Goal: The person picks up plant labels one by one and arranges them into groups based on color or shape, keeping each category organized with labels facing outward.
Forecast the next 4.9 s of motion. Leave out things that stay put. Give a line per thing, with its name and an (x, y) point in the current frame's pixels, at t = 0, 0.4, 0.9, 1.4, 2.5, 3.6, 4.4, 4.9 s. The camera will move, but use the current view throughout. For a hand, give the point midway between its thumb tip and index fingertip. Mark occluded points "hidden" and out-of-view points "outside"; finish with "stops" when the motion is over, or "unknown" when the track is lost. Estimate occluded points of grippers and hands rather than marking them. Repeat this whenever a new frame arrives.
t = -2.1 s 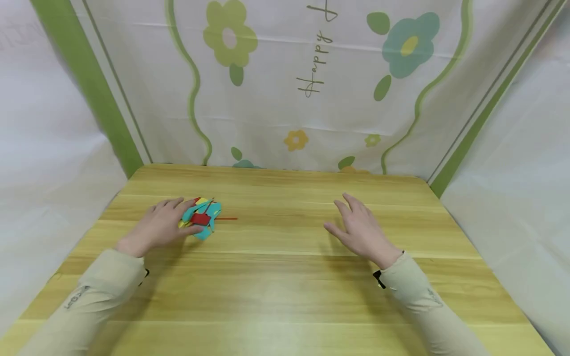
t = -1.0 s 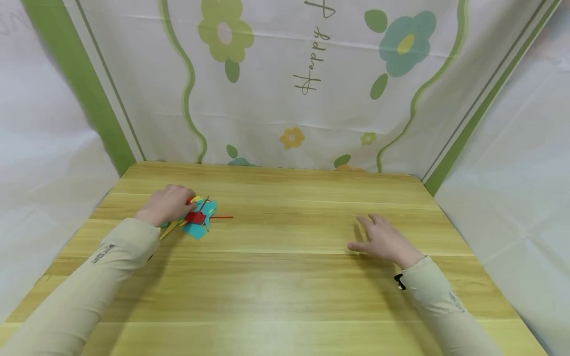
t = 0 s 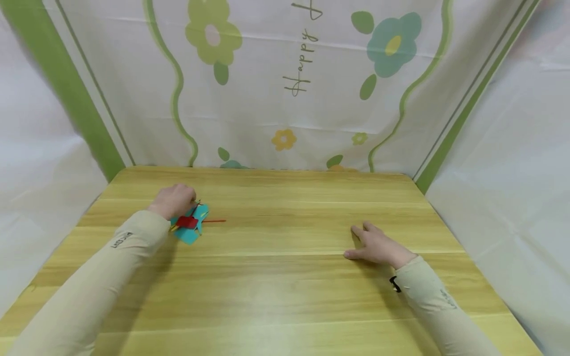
teal T-shaped plant label: hidden hidden hidden (175, 199) (249, 204) (253, 206) (259, 208) (260, 208)
left hand: (190, 207) (187, 205) (180, 201) (168, 192) (235, 216) (241, 220) (257, 232) (258, 234)

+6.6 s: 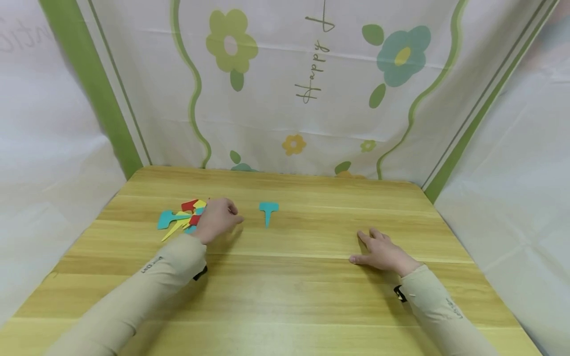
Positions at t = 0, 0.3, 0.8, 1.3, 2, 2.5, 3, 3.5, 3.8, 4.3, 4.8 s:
teal T-shaped plant label: (169, 219) (169, 219) (170, 215) (172, 214) (177, 216) (186, 206) (246, 208) (284, 213) (292, 222) (299, 233) hidden
left hand: (237, 221) (212, 214) (171, 220) (174, 221) (173, 220) (185, 212) (242, 213) (280, 219) (287, 221) (294, 223) (295, 224)

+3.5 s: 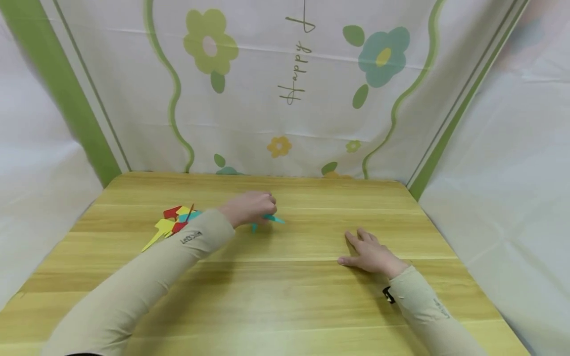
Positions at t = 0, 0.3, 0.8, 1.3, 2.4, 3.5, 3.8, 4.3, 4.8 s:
teal T-shaped plant label: (271, 218) (280, 225) (287, 237) hidden hidden (283, 215) stops
left hand: (266, 223) (275, 225) (282, 226) (282, 228) (283, 221) (165, 223) (177, 236) (189, 234) (190, 234)

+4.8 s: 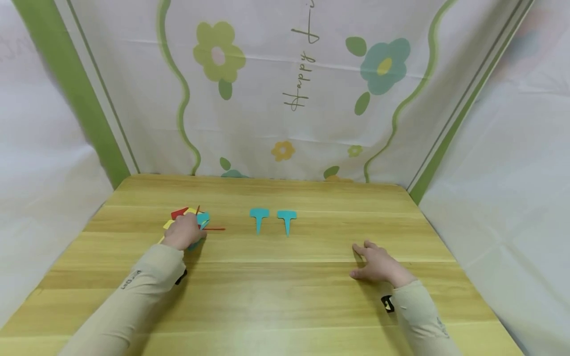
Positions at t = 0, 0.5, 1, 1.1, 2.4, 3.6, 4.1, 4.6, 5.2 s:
teal T-shaped plant label: (202, 219) (203, 218) (196, 220) (196, 221) (237, 209) (297, 211) (308, 214) stops
left hand: (197, 235) (195, 239) (191, 238) (191, 239) (227, 231) (294, 229) (306, 230) stops

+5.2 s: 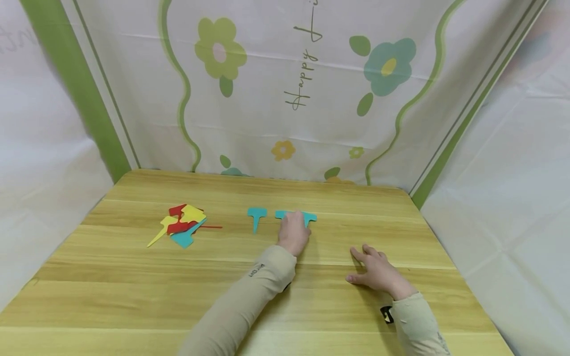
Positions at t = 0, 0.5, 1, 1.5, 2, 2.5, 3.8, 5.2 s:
left hand: (306, 233) (309, 232) (313, 233) (279, 231) (234, 229) (169, 227) (167, 232) (164, 234)
right hand: (350, 265) (351, 266) (350, 266) (350, 266) (349, 265) (349, 264) (221, 230) (198, 233)

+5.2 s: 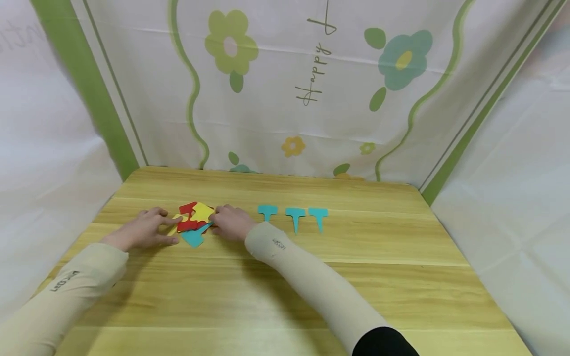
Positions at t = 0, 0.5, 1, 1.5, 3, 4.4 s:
teal T-shaped plant label: (194, 237) (189, 240) (189, 242) (189, 242) (188, 238) (284, 206)
left hand: (176, 232) (176, 233) (177, 232) (177, 232) (176, 232) (195, 228)
right hand: (210, 231) (210, 231) (210, 236) (206, 239) (211, 238) (298, 218)

